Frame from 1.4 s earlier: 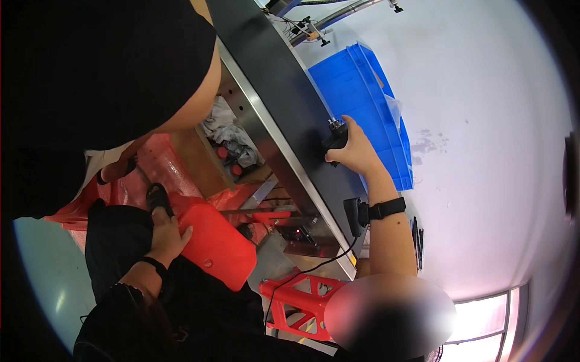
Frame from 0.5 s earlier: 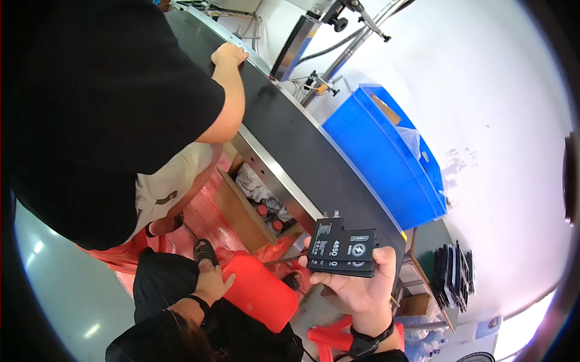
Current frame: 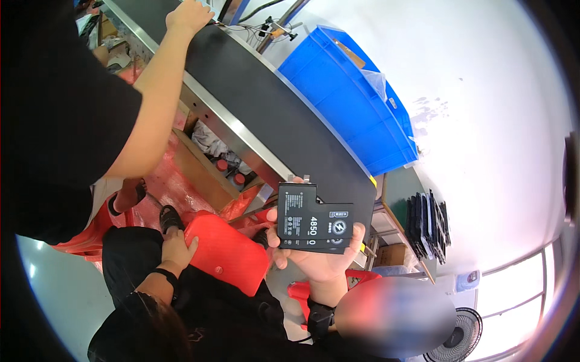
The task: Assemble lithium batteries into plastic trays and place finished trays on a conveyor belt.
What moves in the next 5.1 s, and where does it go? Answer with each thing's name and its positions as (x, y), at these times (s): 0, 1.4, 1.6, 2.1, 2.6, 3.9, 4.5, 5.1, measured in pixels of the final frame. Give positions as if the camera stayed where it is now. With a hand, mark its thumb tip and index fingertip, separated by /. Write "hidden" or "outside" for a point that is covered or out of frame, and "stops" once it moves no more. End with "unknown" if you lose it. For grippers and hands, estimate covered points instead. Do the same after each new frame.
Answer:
stack of black L-shaped batteries: (313, 221) (267, 219) (235, 216) (219, 211) (215, 217) (301, 156) (317, 148) (341, 216)
right hand: (364, 222)/(299, 180) (304, 219)/(254, 193) (268, 216)/(224, 192) (242, 212)/(205, 196) (239, 217)/(205, 202) (294, 186)/(301, 129) (309, 166)/(324, 128) (371, 213)/(335, 187)

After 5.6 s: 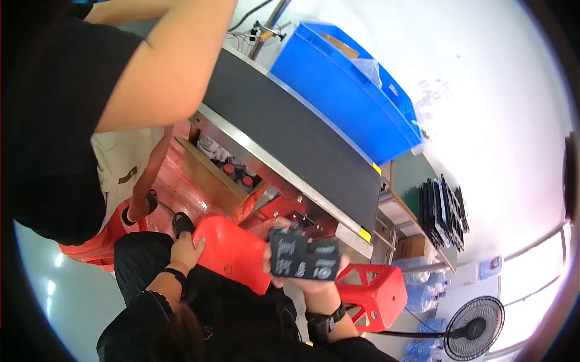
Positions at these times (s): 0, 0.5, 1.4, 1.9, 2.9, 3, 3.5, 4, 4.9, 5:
stack of black L-shaped batteries: (303, 257) (237, 263) (240, 257) (239, 256) (240, 259) (240, 258) (251, 239) (250, 233) (232, 248) (234, 247)
right hand: (348, 261)/(275, 223) (245, 255)/(230, 264) (253, 246)/(233, 254) (253, 244)/(232, 251) (253, 245)/(231, 253) (253, 244)/(233, 251) (285, 228)/(230, 220) (285, 217)/(232, 214) (225, 280)/(237, 210) (225, 279)/(240, 205)

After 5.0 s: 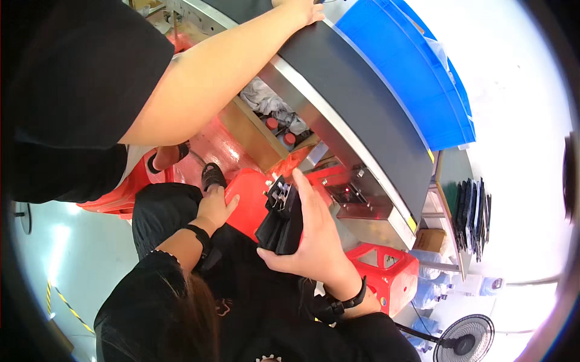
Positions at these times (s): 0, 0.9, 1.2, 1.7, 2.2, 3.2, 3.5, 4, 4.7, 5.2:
stack of black L-shaped batteries: (282, 217) (276, 265) (263, 266) (244, 282) (243, 270) (249, 254) (252, 255) (254, 254) (276, 247) (246, 273)
left hand: (238, 199)/(223, 195) (239, 217)/(302, 232) (212, 216)/(286, 224) (210, 220)/(292, 246) (211, 218)/(274, 234) (232, 222)/(267, 230) (242, 234)/(269, 231) (235, 233)/(267, 231) (259, 242)/(286, 246) (249, 279)/(265, 258)
right hand: (265, 252)/(297, 169) (293, 307)/(364, 227) (311, 303)/(349, 247) (316, 296)/(333, 259) (278, 297)/(294, 243) (245, 275)/(250, 220) (246, 277)/(255, 221) (247, 273)/(251, 219) (248, 269)/(296, 216) (289, 284)/(292, 231)

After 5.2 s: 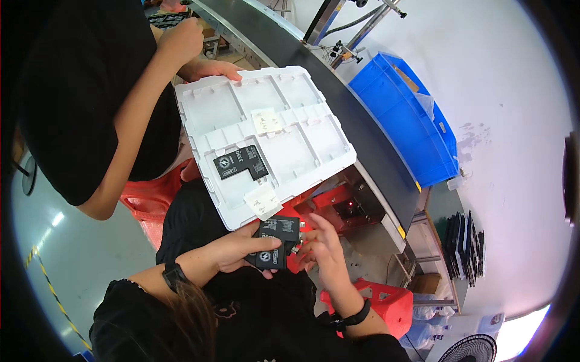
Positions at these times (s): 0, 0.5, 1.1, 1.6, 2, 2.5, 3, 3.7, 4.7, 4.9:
stack of black L-shaped batteries: (275, 243) (252, 256) (281, 244) (203, 218) (179, 190) (182, 158) (183, 157) (174, 145) (230, 117) (238, 119)
white plastic tray: (265, 140) (265, 140) (265, 140) (265, 140) (260, 144) (250, 148) (250, 154) stops
black L-shaped battery: hidden (274, 251) (312, 248) (314, 161) (282, 164) stops
left hand: (280, 240)/(289, 236) (259, 224)/(278, 245) (295, 217)/(308, 229) (183, 185)/(210, 198) (159, 166)/(184, 180) (174, 131)/(188, 146) (181, 133)/(188, 149) (179, 125)/(176, 137) (240, 102)/(231, 113) (249, 107)/(239, 116)
right hand: (312, 245)/(312, 217) (295, 230)/(290, 224) (332, 231)/(332, 231) (340, 157)/(335, 161) (319, 151)/(326, 142) (311, 165)/(320, 170) (305, 181)/(311, 188) (299, 187)/(298, 183) stops

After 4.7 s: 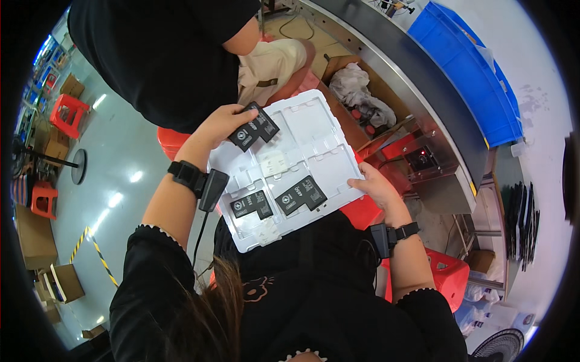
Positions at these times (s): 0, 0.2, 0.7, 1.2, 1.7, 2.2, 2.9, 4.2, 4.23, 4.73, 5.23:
stack of black L-shaped batteries: (254, 127) (264, 125) (282, 110) (305, 96) (295, 104) (265, 119) (266, 105) (325, 147) (325, 145) (219, 149) (238, 151)
left hand: (258, 110)/(255, 120) (271, 111)/(265, 119) (285, 96)/(282, 105) (313, 101)/(299, 101) (300, 93)/(289, 98) (265, 110)/(265, 113) (265, 108)/(262, 101) (322, 150)/(318, 144) (320, 149)/(317, 141) (214, 141)/(214, 136) (233, 150)/(231, 138)

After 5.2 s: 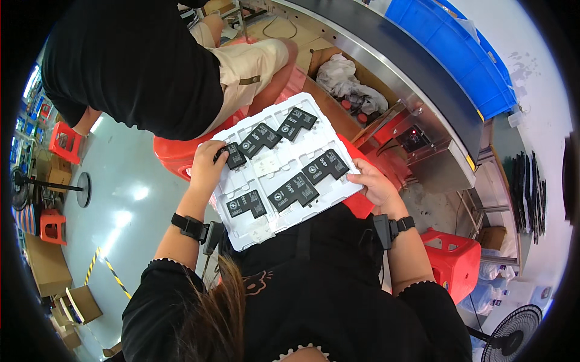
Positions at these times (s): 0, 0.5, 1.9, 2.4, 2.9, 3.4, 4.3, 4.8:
left hand: (226, 155)/(224, 144) (234, 152)/(211, 136) (292, 137)/(295, 125) (296, 131)/(297, 121) (314, 156)/(306, 145) (318, 178)/(311, 164) (272, 193)/(268, 177) (215, 184)/(224, 179)

